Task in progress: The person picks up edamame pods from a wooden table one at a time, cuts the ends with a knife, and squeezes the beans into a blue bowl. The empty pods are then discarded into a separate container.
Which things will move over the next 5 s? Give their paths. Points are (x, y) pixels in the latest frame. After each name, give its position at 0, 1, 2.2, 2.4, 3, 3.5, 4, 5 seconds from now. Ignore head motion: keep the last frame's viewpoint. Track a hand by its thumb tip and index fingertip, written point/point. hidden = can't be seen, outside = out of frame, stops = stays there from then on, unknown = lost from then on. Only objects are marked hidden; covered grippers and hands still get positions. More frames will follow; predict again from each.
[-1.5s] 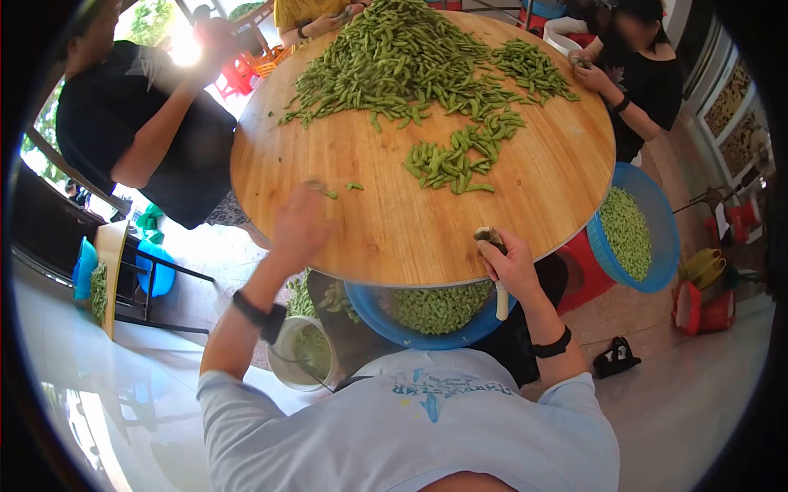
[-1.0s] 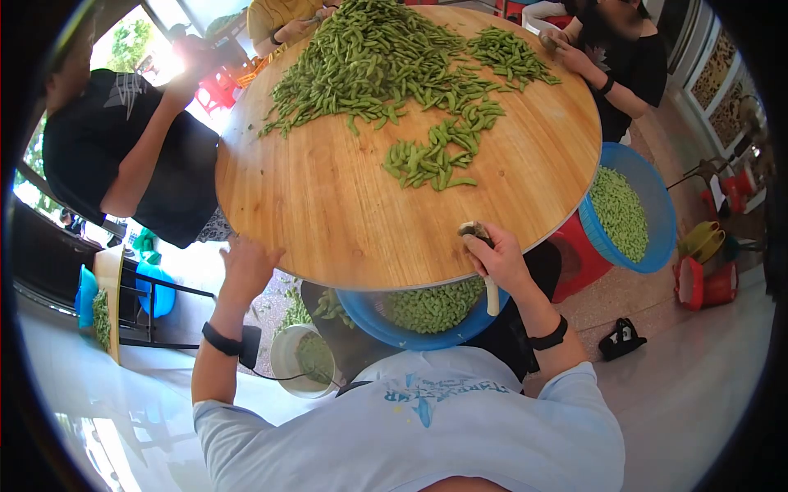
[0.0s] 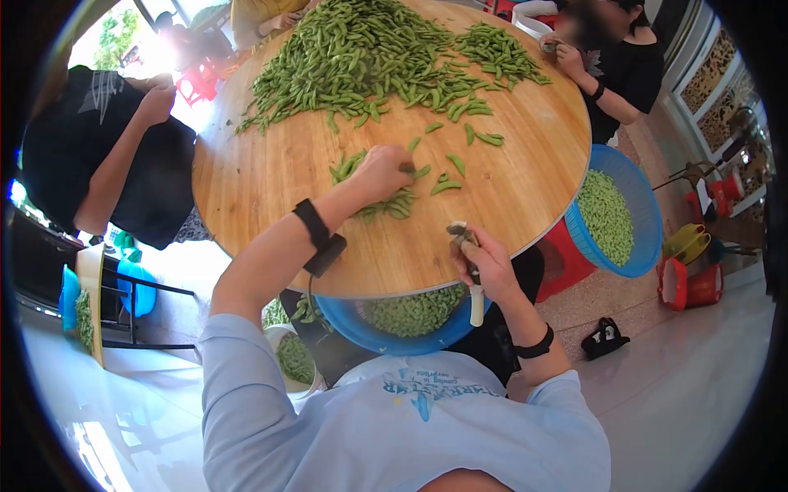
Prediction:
small knife with cream handle: (473, 276) (431, 311) (431, 310) (439, 307) (425, 310) (428, 310) (460, 308) (435, 307)
small bunch of edamame pods: (377, 184) (351, 197) stops
green edamame pod: hidden (409, 265) (418, 303) (422, 306) (407, 311) hidden hidden hidden
green edamame pod: hidden hidden hidden hidden hidden hidden (421, 183) (415, 291)
left hand: (411, 176)/(410, 163) (398, 275)/(403, 263) (412, 312)/(416, 308) (414, 322)/(415, 317) (402, 327)/(401, 310) (349, 265)/(361, 255) (413, 192)/(418, 184) (404, 291)/(408, 289)
right hand: (465, 244)/(451, 233) (423, 278)/(405, 259) (426, 309)/(426, 289) (433, 312)/(433, 299) (423, 315)/(423, 303) (421, 315)/(421, 304) (452, 282)/(441, 258) (420, 306)/(409, 281)

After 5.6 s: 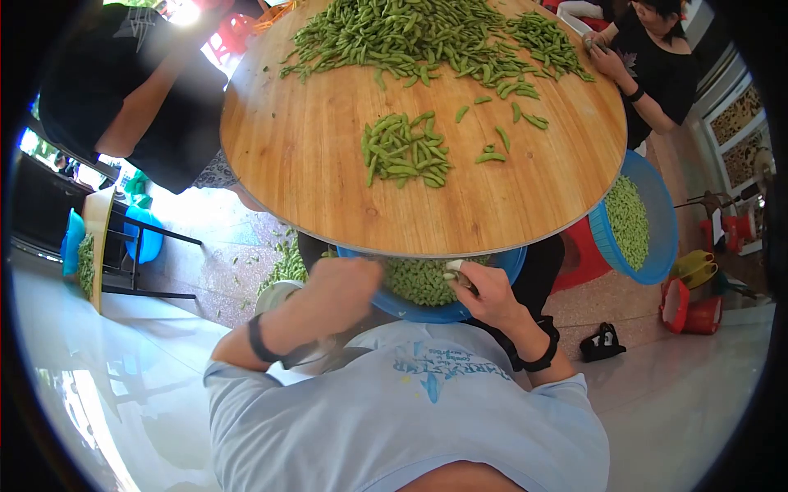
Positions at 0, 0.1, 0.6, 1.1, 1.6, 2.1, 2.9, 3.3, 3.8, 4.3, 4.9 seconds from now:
small knife with cream handle: (464, 280) (466, 280) (467, 284) (465, 287) (475, 295) (471, 295) (463, 262) (462, 269) (453, 269) (455, 266) (453, 262)
green edamame pod: hidden hidden (370, 180) (445, 235) (449, 254) (447, 241) (445, 264) (440, 269) (432, 271) hidden hidden
left hand: (369, 285)/(369, 279) (344, 264)/(342, 258) (370, 191)/(372, 187) (430, 240)/(438, 234) (432, 250)/(443, 244) (441, 258)/(441, 241) (433, 278)/(434, 277) (424, 280)/(432, 275) (422, 273)/(430, 268) (418, 280)/(423, 260) (388, 184)/(394, 173)
right hand: (455, 280)/(457, 265) (455, 281)/(457, 266) (455, 264)/(443, 240) (458, 255)/(438, 233) (466, 258)/(446, 247) (462, 254)/(449, 245) (456, 265)/(459, 243) (450, 272)/(450, 253) (444, 270)/(447, 256) (445, 267)/(445, 253) (437, 267)/(442, 258)

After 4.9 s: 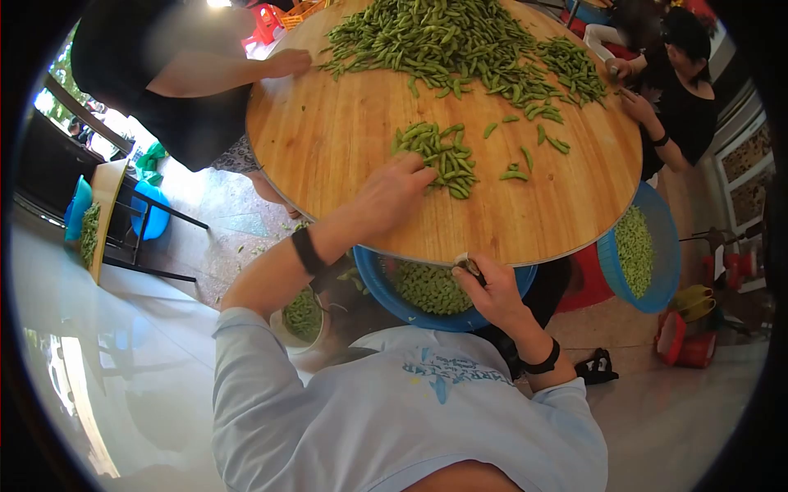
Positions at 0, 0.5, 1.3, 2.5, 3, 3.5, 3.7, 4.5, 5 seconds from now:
small knife with cream handle: (474, 272) (483, 285) (483, 286) (482, 294) (491, 260) (478, 280) (476, 273) (489, 283) (489, 287)
green edamame pod: hidden hidden (471, 228) (473, 236) (474, 252) hidden hidden hidden hidden
left hand: (418, 190)/(425, 180) (415, 178)/(425, 168) (462, 240)/(461, 219) (462, 243)/(461, 234) (464, 260)/(466, 250) (365, 258)/(368, 251) (415, 190)/(425, 182) (465, 233)/(466, 233) (460, 238)/(461, 236)
right hand: (457, 275)/(463, 267) (482, 251)/(466, 236) (484, 248)/(468, 227) (486, 252)/(470, 248) (477, 258)/(490, 236) (467, 282)/(475, 267) (463, 277)/(465, 259) (494, 244)/(476, 219) (488, 251)/(474, 229)

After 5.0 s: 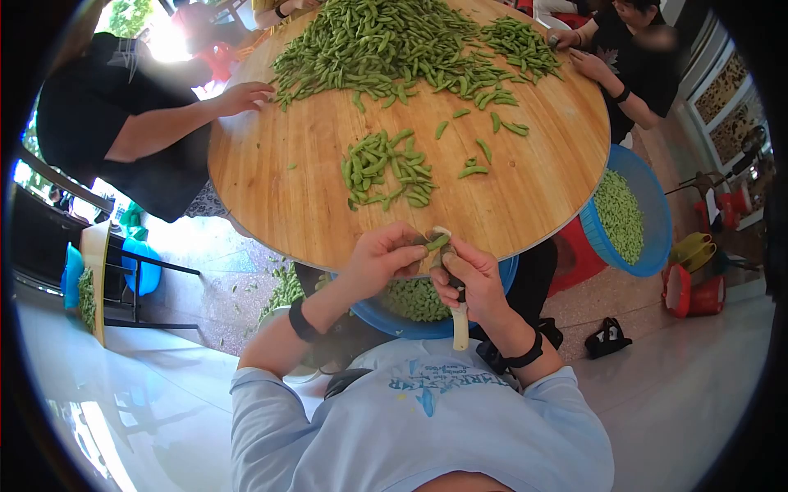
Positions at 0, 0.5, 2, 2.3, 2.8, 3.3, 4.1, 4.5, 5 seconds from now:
small knife with cream handle: (457, 294) (462, 303) (447, 281) (462, 286) (458, 291) (462, 298) (458, 286) (451, 267) (446, 283)
green edamame pod: hidden hidden hidden hidden (437, 233) (437, 249) (437, 250) (437, 259) hidden
left hand: (420, 250)/(420, 247) (424, 258)/(425, 242) (366, 179)/(364, 170) (387, 181)/(383, 172) (425, 243)/(428, 239) (420, 249)/(426, 244) (422, 252)/(427, 257) (427, 272)/(430, 265) (387, 304)/(394, 295)
right hand: (449, 258)/(431, 239) (453, 254)/(439, 251) (435, 285)/(437, 271) (455, 256)/(439, 237) (451, 253)/(432, 233) (453, 259)/(432, 245) (444, 260)/(435, 244) (441, 268)/(443, 243) (442, 286)/(442, 274)

